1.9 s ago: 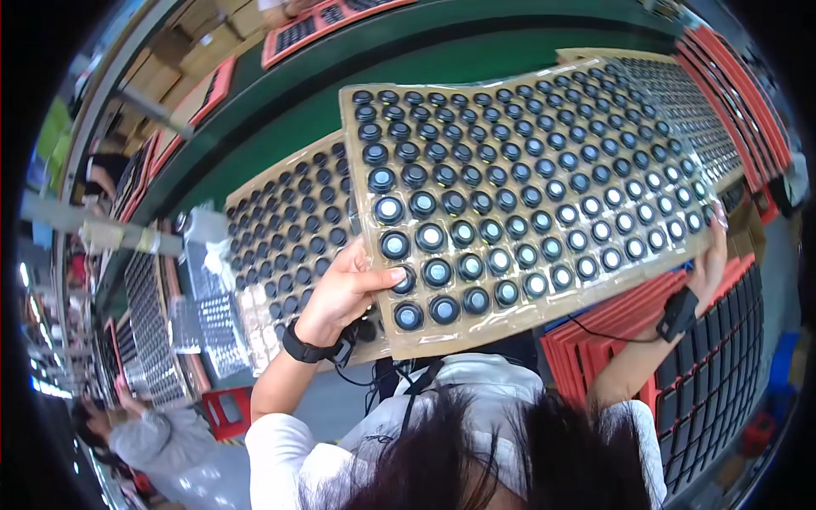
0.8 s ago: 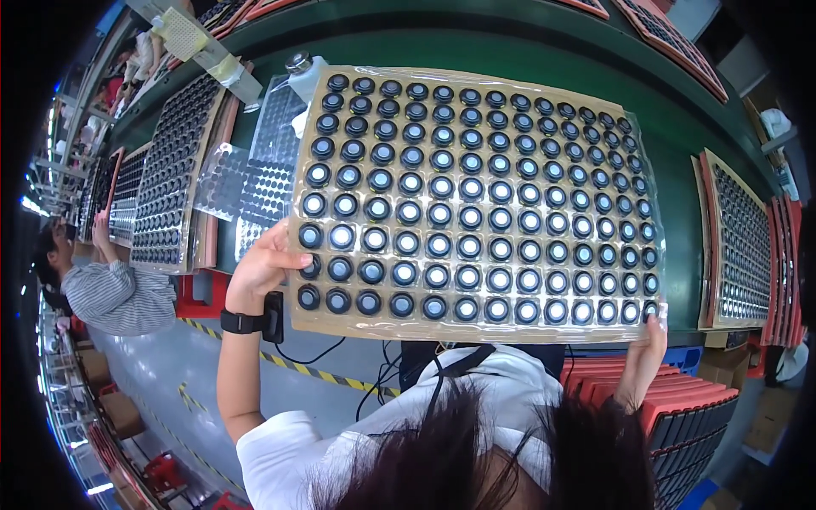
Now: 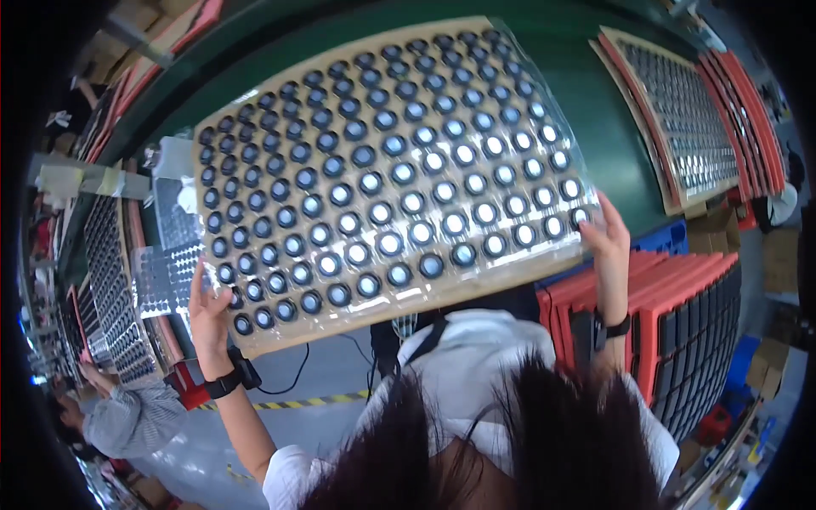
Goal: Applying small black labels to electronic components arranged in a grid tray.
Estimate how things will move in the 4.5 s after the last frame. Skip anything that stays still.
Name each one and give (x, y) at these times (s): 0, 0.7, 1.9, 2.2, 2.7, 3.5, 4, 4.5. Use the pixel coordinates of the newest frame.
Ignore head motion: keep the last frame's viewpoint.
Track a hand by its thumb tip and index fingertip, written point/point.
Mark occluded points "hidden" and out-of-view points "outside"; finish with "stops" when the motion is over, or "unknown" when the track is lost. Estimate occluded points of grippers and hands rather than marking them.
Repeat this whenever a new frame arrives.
cardboard-backed grid tray of round components: (380, 178) (373, 159) (358, 153) (357, 145) (356, 170) (370, 188) stops
white cloth glove: (189, 195) (189, 195) (189, 195) (189, 195) (189, 195) (170, 240) (121, 213) (140, 174)
left hand: (225, 290)/(204, 258) (214, 281)/(192, 258) (236, 284)/(232, 267) (233, 278)/(232, 261) (212, 307)/(207, 290) (169, 262)/(157, 242) (109, 223)/(107, 211) (122, 182)/(115, 175)
right hand: (584, 221)/(592, 190) (594, 206)/(601, 173) (594, 247)/(616, 197) (599, 241)/(616, 194) (573, 236)/(587, 187) (604, 230)/(582, 177) (447, 143)/(423, 123) (407, 136)/(396, 131)

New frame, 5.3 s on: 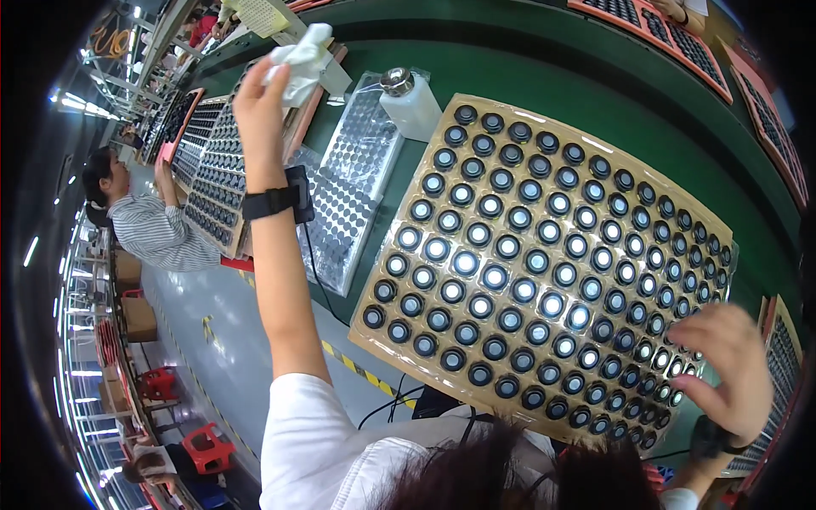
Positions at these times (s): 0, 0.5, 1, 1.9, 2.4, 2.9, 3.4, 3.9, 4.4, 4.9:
white cloth glove: (301, 66) (258, 111) (280, 103) (404, 79) (415, 72) (434, 68) (486, 154) (429, 342) (527, 125) (499, 300)
white dispenser bottle with metal top: (411, 106) (391, 111) (391, 105) (415, 97) stops
left hand: (282, 68)/(279, 60) (251, 113)/(248, 103) (278, 101)/(277, 92) (391, 73)/(393, 59) (399, 71)/(399, 61) (421, 67)/(421, 55) (464, 165)/(464, 160) (401, 350)/(412, 347) (524, 123)/(524, 116) (463, 304)/(480, 303)
right hand: (671, 370)/(675, 327) (365, 104)/(380, 72) (361, 99)/(375, 75) (622, 196)/(634, 127) (646, 272)/(642, 249) (650, 282)/(647, 261) unknown

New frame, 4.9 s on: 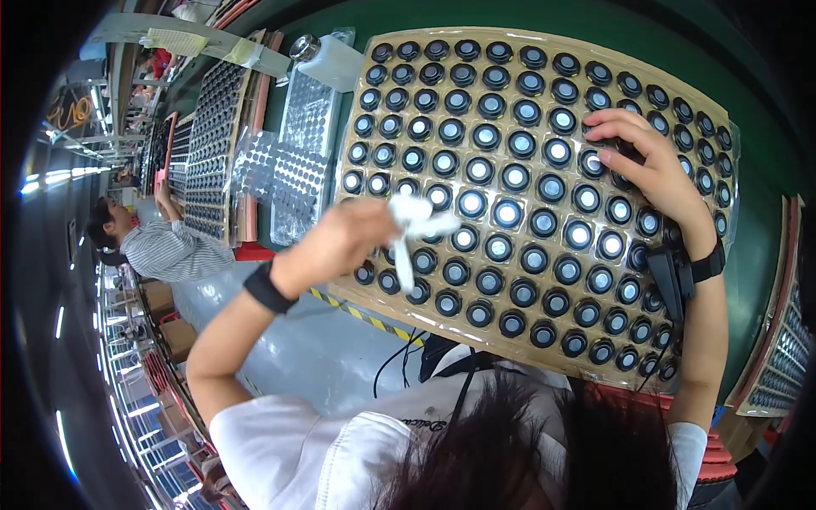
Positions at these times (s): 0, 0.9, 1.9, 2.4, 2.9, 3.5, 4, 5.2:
white cloth glove: (412, 226) (504, 80) (585, 165) (606, 104) (633, 334) (690, 272) (693, 159) (739, 143)
left hand: (380, 237)/(396, 232) (486, 75)/(500, 70) (555, 165)/(575, 170) (597, 99)/(608, 97) (595, 327)/(610, 332) (648, 267)/(663, 275) (663, 185)/(676, 187) (730, 143)/(733, 139)
right hand: (609, 158)/(597, 140) (624, 146)/(611, 134) (682, 103)/(663, 95) (694, 100)/(679, 97) (735, 108)/(726, 102) unknown

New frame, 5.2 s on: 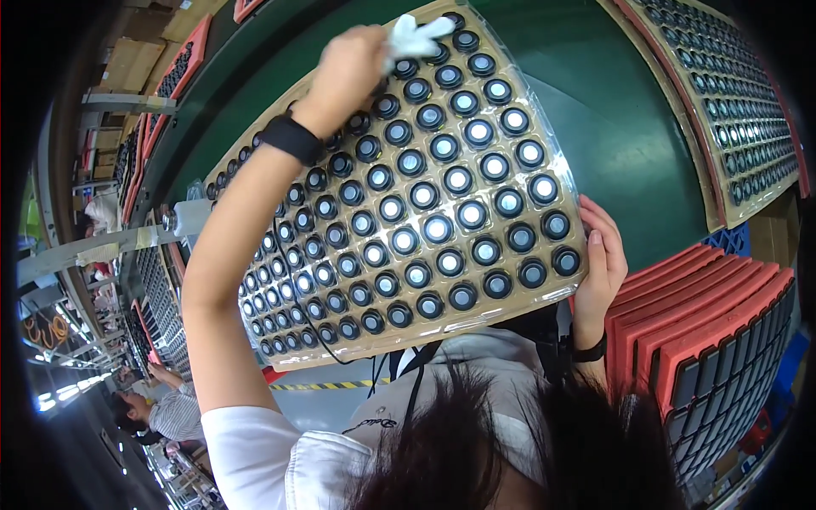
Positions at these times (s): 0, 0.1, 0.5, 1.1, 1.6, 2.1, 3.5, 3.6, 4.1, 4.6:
white cloth glove: (412, 41) (468, 85) (488, 84) (558, 153) (574, 227) (339, 282) (216, 268) stops
clear sheet of round black labels: (174, 318) (174, 318) (174, 318) (174, 318) (174, 318) (174, 318) (196, 383) (217, 234) (342, 387) (355, 384)
left hand: (392, 58)/(392, 50) (448, 111)/(449, 106) (470, 83)/(470, 78) (529, 170)/(540, 164) (533, 249)/(547, 243) (272, 359)/(266, 346) (185, 395)/(173, 380) (212, 382)/(199, 363) (304, 381)/(276, 376) (310, 370)/(308, 368)
right hand: (596, 231)/(583, 211) (599, 230)/(586, 211) (605, 231)/(591, 212) (609, 233)/(604, 208) (602, 240)/(602, 215) (593, 287)/(588, 260) (522, 302)/(516, 245) (470, 345)/(443, 282) (342, 389)/(323, 365) (334, 374)/(321, 360)

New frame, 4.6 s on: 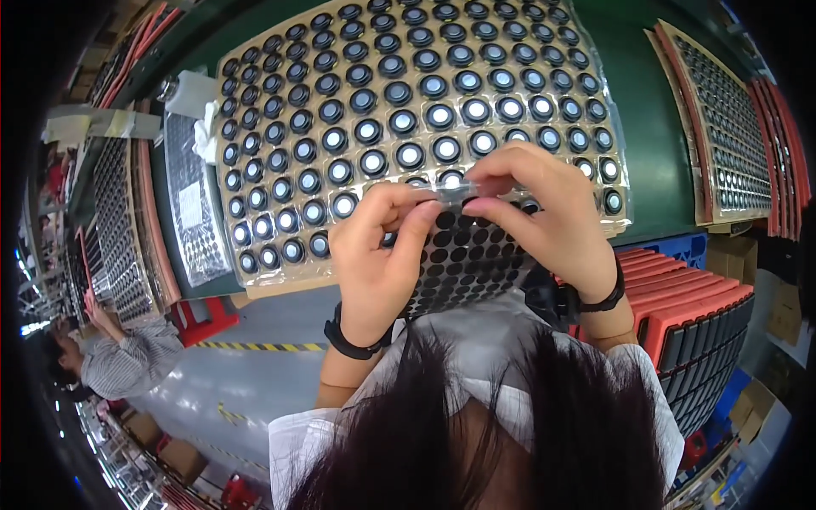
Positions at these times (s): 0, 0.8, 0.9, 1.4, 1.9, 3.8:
clear sheet of round black labels: (462, 255) (436, 283) (438, 282) (437, 286) (435, 281) (437, 290)
left hand: (432, 206)/(429, 204) (405, 242)/(408, 240) (407, 242)/(407, 244) (416, 243)/(417, 237) (413, 239)/(414, 235) (418, 258)/(420, 257)
right hand: (475, 214)/(477, 180) (439, 242)/(436, 222) (443, 243)/(437, 223) (445, 245)/(448, 229) (443, 243)/(450, 231) (459, 227)/(460, 217)

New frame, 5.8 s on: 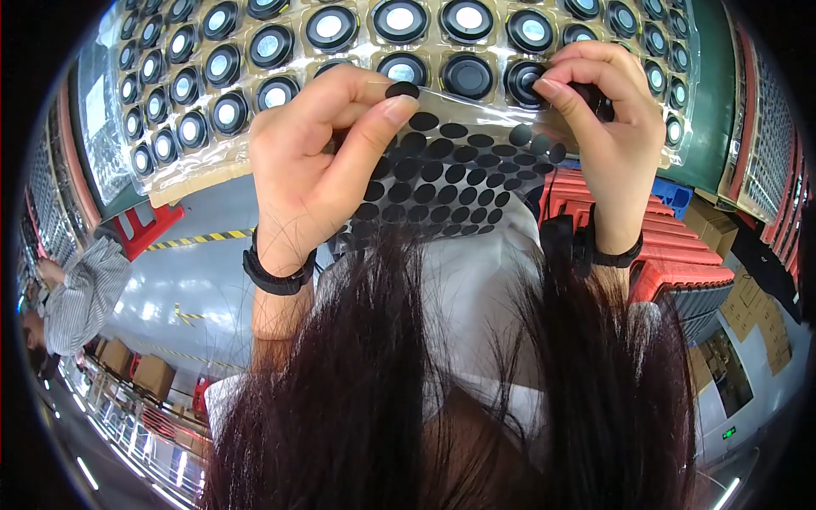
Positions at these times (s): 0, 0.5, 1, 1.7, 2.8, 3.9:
clear sheet of round black labels: hidden (446, 173) (446, 159) (463, 147) (478, 148) (468, 151)
right hand: (544, 85)/(552, 79) (554, 83)/(579, 60) (520, 114)/(545, 100) (568, 114)/(585, 106) (602, 96)/(612, 84) (573, 109)/(583, 104)

